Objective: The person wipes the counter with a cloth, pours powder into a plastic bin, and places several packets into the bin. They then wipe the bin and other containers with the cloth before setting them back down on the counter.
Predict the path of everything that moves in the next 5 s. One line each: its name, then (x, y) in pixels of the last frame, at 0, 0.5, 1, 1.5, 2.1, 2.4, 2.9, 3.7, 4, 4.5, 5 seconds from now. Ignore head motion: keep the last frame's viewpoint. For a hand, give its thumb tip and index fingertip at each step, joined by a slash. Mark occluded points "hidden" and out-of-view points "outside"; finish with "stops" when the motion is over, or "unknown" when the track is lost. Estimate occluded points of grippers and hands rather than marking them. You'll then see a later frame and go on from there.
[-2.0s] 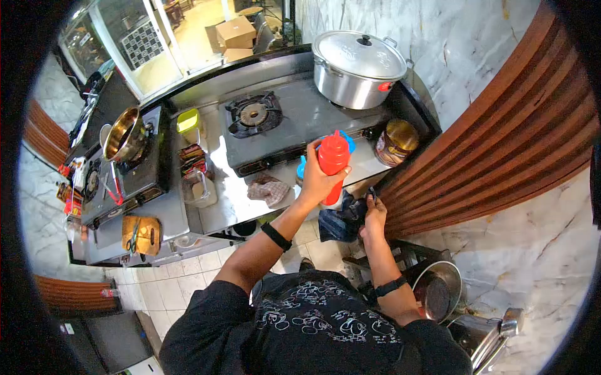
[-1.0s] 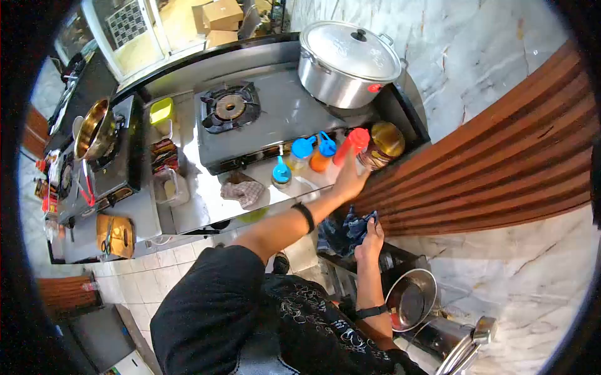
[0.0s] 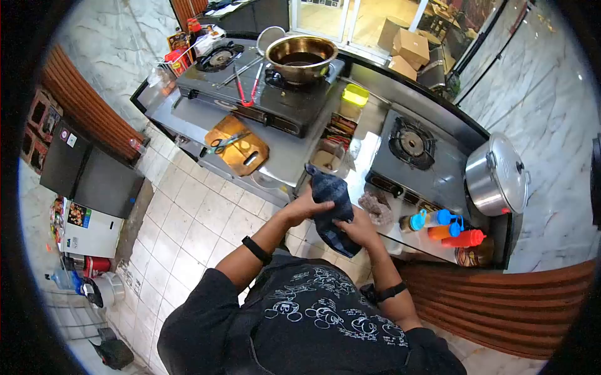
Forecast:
dark blue plaid cloth: (332, 208) (241, 138) (229, 129) stops
pinkish-brown checked rag: (376, 206) (376, 206) (376, 206) (376, 206) (376, 206) (380, 208) (392, 238) (402, 236) (440, 183) stops
clear tub of powder with spoon: (327, 157) (327, 157) (327, 157) (334, 166) (345, 194) (350, 195) (380, 209) (403, 213) stops
left hand: (334, 201)/(330, 186) (235, 135)/(234, 134) (226, 138)/(222, 136) (299, 167)/(300, 171) (329, 199)/(326, 206) (334, 198)/(331, 206) (367, 213)/(360, 218) (389, 214)/(381, 221) (362, 189)/(361, 193) (347, 179)/(346, 184) (325, 168)/(325, 173)
right hand: (335, 223)/(338, 209) (296, 165)/(300, 156) (340, 169)/(344, 172) (343, 176)/(345, 174) (355, 211)/(355, 207) (374, 223)/(376, 218) (395, 248)/(397, 249) (412, 250)/(414, 250) (438, 195)/(442, 193) (365, 171)/(367, 170) (349, 147)/(347, 149)

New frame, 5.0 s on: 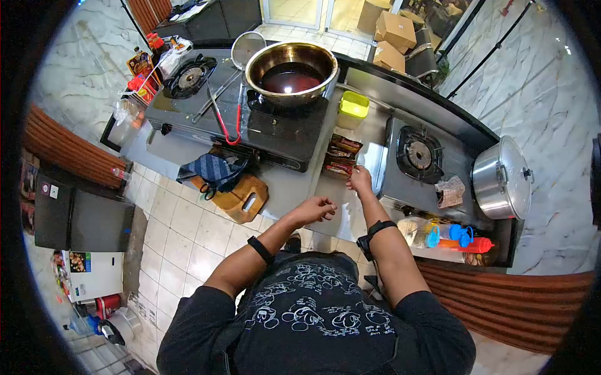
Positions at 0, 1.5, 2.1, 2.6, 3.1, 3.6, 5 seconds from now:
clear bin of packets: (342, 157) (390, 230) stops
clear plastic container with white contents: (347, 127) (347, 127) (345, 138) (347, 142) (356, 196) (394, 189) (442, 187)
left hand: (335, 206)/(335, 210) (371, 242)/(377, 221) (347, 136)/(350, 146) (344, 147)/(349, 158) (342, 203)/(341, 213) (355, 195)/(351, 210) (345, 120)/(345, 127)
right hand: (353, 168)/(351, 168) (399, 249)/(397, 246) (365, 258)/(362, 256) (356, 240)/(355, 235) (350, 222)/(357, 200) (387, 212)/(391, 209) (448, 201)/(459, 190)

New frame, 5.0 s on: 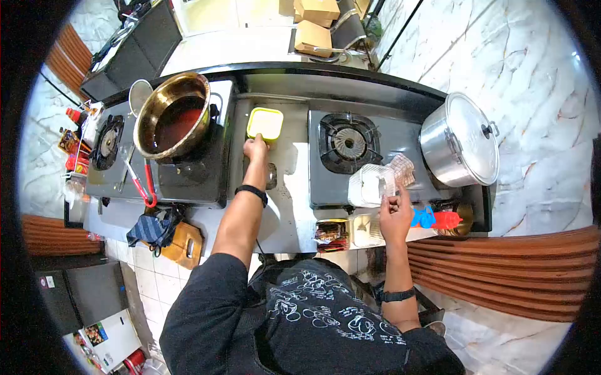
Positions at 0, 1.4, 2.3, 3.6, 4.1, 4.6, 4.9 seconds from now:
pinkish-brown checked rag: (401, 170) (401, 170) (419, 151) (303, 117) (287, 115) (264, 115) (259, 138)
container with yellow-green lid: (265, 126) (339, 180) stops
left hand: (257, 133)/(259, 139) (323, 174)/(317, 176) (288, 194)/(289, 193) (252, 176)/(253, 169) (249, 168)/(247, 164) stops
right hand: (384, 199)/(396, 182) (373, 206)/(382, 190) (415, 162)/(427, 156) (289, 127)/(307, 118) (281, 115)/(288, 103) (265, 123)/(259, 110) (265, 139)/(259, 136)

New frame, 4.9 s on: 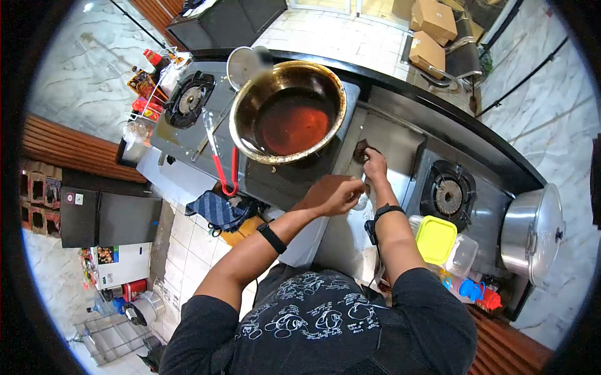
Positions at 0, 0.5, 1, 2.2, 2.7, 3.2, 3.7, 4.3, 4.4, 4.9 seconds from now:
pinkish-brown checked rag: (362, 151) (404, 154) (397, 133) (356, 133) (343, 212) (311, 278) (390, 183) (400, 112) (371, 115) (437, 121)
left hand: (353, 198)/(356, 192) (357, 196)/(359, 191) (356, 197)/(354, 192) (360, 188)/(358, 184) (357, 202)/(354, 196) (347, 225)/(345, 218) (347, 206)/(350, 199) (343, 212)/(347, 204) stops
right hand: (370, 158)/(365, 151) (400, 161)/(412, 154) (389, 140)/(396, 126) (362, 149)/(359, 136) (338, 210)/(333, 200) (321, 279)/(310, 273) (390, 183)/(398, 176) (394, 111)/(397, 106) (376, 114)/(377, 111) (433, 118)/(452, 122)

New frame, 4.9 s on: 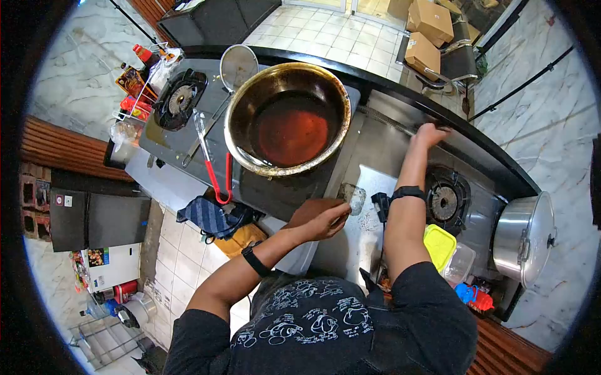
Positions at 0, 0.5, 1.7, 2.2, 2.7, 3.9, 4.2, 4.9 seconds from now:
pinkish-brown checked rag: (436, 128) (433, 125) (360, 71) (471, 120) (396, 124) (472, 112) (491, 134) (533, 171)
left hand: (342, 220)/(344, 214) (345, 219)/(345, 213) (342, 219)/(344, 214) (343, 219)/(341, 215) (347, 200)/(348, 196) (472, 118)/(472, 99) (496, 144)/(494, 127) (529, 180)/(533, 170)
right hand: (432, 124)/(450, 128) (432, 122)/(440, 119) (369, 99)/(356, 76) (459, 126)/(466, 111) (408, 137)/(409, 123) (504, 240)/(509, 226) (499, 239)/(502, 226) (492, 254)/(495, 242)

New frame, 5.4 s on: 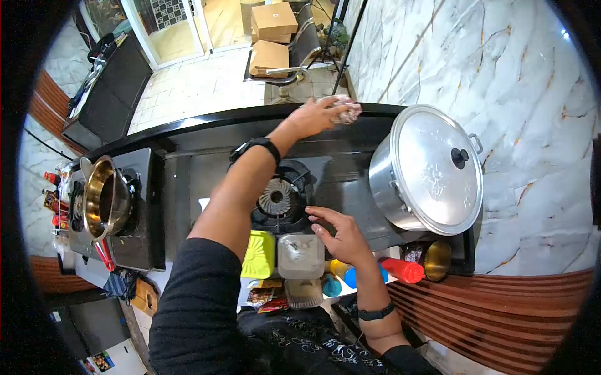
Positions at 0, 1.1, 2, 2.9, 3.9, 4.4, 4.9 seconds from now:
pinkish-brown checked rag: (345, 109) (196, 113) hidden hidden (368, 108) (529, 245) hidden
left hand: (326, 125)/(333, 126) (197, 131)/(203, 118) (396, 112)/(402, 109) (415, 112)/(421, 110) (359, 97)/(369, 102) (505, 245)/(523, 229) (443, 247)/(459, 225)
right hand: (316, 228)/(311, 209) (242, 254)/(239, 232) (476, 249)/(475, 232) (499, 240)/(498, 229) (509, 222)/(509, 213) (517, 250)/(519, 232) (476, 203)/(472, 197)

